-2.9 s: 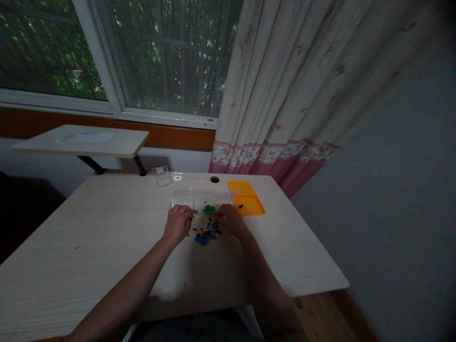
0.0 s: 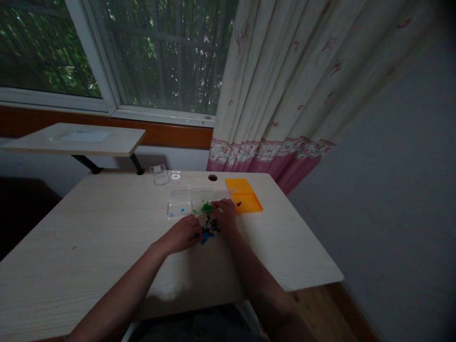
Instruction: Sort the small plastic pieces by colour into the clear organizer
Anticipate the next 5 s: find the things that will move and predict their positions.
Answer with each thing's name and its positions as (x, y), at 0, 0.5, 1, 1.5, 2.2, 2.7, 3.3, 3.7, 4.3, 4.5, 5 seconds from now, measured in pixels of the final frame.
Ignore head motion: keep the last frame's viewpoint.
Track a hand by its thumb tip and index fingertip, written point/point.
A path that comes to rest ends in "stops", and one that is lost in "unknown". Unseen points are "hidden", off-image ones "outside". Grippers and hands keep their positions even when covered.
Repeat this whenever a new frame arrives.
left hand: (200, 239)/(200, 239) (203, 236)/(201, 237) (196, 212)/(195, 214) (192, 207)/(192, 208) (184, 204)/(187, 203) (179, 212)/(186, 210) (187, 225)/(192, 222) (198, 247)/(201, 232) (194, 219)/(194, 217) (185, 210)/(189, 205) (190, 214)/(190, 206)
right hand: (213, 204)/(212, 204) (214, 205)/(212, 204) (213, 205)/(212, 204) (214, 204)/(212, 204) (220, 201)/(218, 201) (217, 212)/(213, 211) (217, 219)/(209, 218) (216, 233)/(209, 228) (219, 204)/(214, 200) (217, 194)/(213, 186) (208, 199)/(205, 192)

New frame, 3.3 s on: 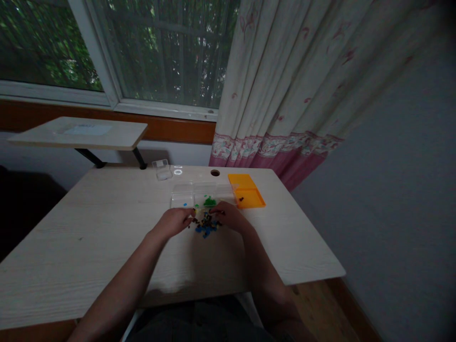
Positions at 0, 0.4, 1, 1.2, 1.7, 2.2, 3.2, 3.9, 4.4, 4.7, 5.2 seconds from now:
clear plastic box with green pieces: (205, 196) (205, 196) (205, 196) (205, 196) (203, 198) (203, 200) (200, 185) (204, 184) stops
clear plastic box with blue pieces: (182, 198) (182, 198) (182, 198) (182, 198) (182, 198) (182, 198) (180, 193) (194, 195) (202, 198) stops
left hand: (190, 219)/(194, 217) (200, 241)/(203, 226) (197, 214)/(197, 212) (188, 204)/(191, 200) (192, 209)/(192, 200) (192, 209)/(193, 202) (190, 209)/(193, 201) (188, 209)/(197, 201) (185, 204)/(188, 196) (187, 206)/(191, 197) (187, 217)/(188, 211)
right hand: (219, 214)/(211, 212) (218, 228)/(211, 223) (221, 199)/(216, 195) (219, 189)/(215, 181) (211, 194)/(208, 187) (211, 211)/(206, 205) (203, 187)/(203, 188) (200, 182)/(195, 182) (209, 182)/(205, 182) (209, 181)/(205, 174) (210, 212)/(206, 208)

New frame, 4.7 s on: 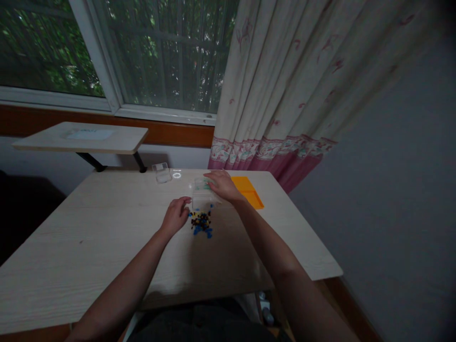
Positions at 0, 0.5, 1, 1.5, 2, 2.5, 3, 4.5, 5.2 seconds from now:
small clear hinged box: (162, 173) (162, 173) (162, 173) (162, 173) (162, 173) (162, 173) (162, 173) (184, 195) (185, 196)
left hand: (186, 208)/(190, 200) (186, 219)/(188, 213) (190, 217)/(189, 213) (191, 216)/(189, 216) (191, 213)/(190, 216) (191, 208)/(191, 207) (194, 207)/(195, 204) (185, 212)/(190, 205) (185, 214)/(190, 208)
right hand: (208, 183)/(205, 176) (210, 214)/(205, 210) (211, 214)/(206, 210) (228, 200)/(223, 196) (226, 202)/(221, 197) (223, 204)/(218, 199) (221, 205)/(216, 201) (221, 206)/(216, 202) (210, 221)/(208, 219)

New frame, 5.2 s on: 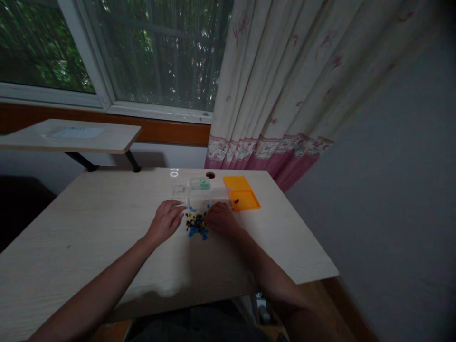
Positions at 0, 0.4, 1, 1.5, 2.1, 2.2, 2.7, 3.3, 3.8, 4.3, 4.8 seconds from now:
left hand: (180, 215)/(186, 209) (190, 225)/(193, 222) (188, 224)/(195, 219) (188, 225)/(195, 221) (193, 236)/(195, 229) (193, 240)/(193, 230) (193, 238)/(192, 231) (192, 230)/(190, 230) (191, 229)/(190, 229) (191, 229)/(190, 229) (192, 225)/(189, 227)
right hand: (206, 222)/(204, 219) (202, 225)/(203, 221) (202, 224)/(202, 223) (207, 217)/(205, 215) (211, 207)/(210, 206) (211, 206)/(210, 205) (212, 204)/(210, 204) (211, 206)/(210, 204) (211, 206)/(209, 205) (211, 206)/(209, 205) (206, 214)/(204, 211)

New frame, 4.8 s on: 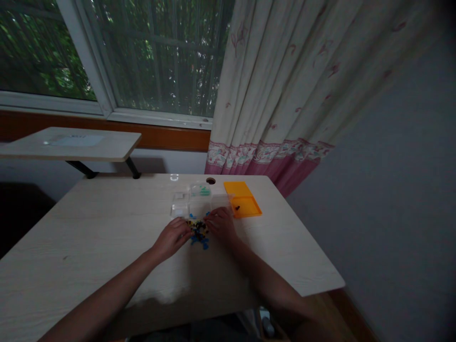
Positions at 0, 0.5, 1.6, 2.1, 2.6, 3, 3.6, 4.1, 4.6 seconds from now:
right hand: (206, 222)/(205, 219) (194, 241)/(192, 234) (194, 233)/(193, 232) (196, 233)/(196, 232) (206, 222)/(204, 221) (210, 217)/(209, 216) (214, 212)/(212, 212) stops

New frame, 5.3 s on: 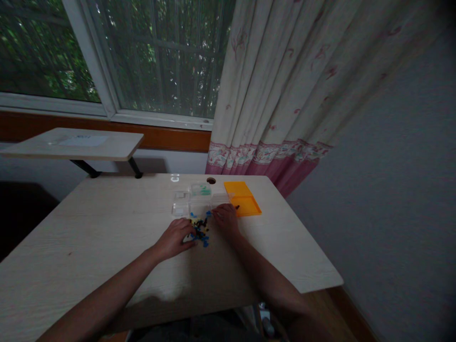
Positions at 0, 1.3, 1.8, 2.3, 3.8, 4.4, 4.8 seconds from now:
right hand: (213, 212)/(212, 211) (213, 212)/(212, 212) (213, 212)/(213, 213) (213, 212)/(212, 212) (196, 231)/(194, 226) (198, 229)/(196, 227) (207, 219)/(206, 217)

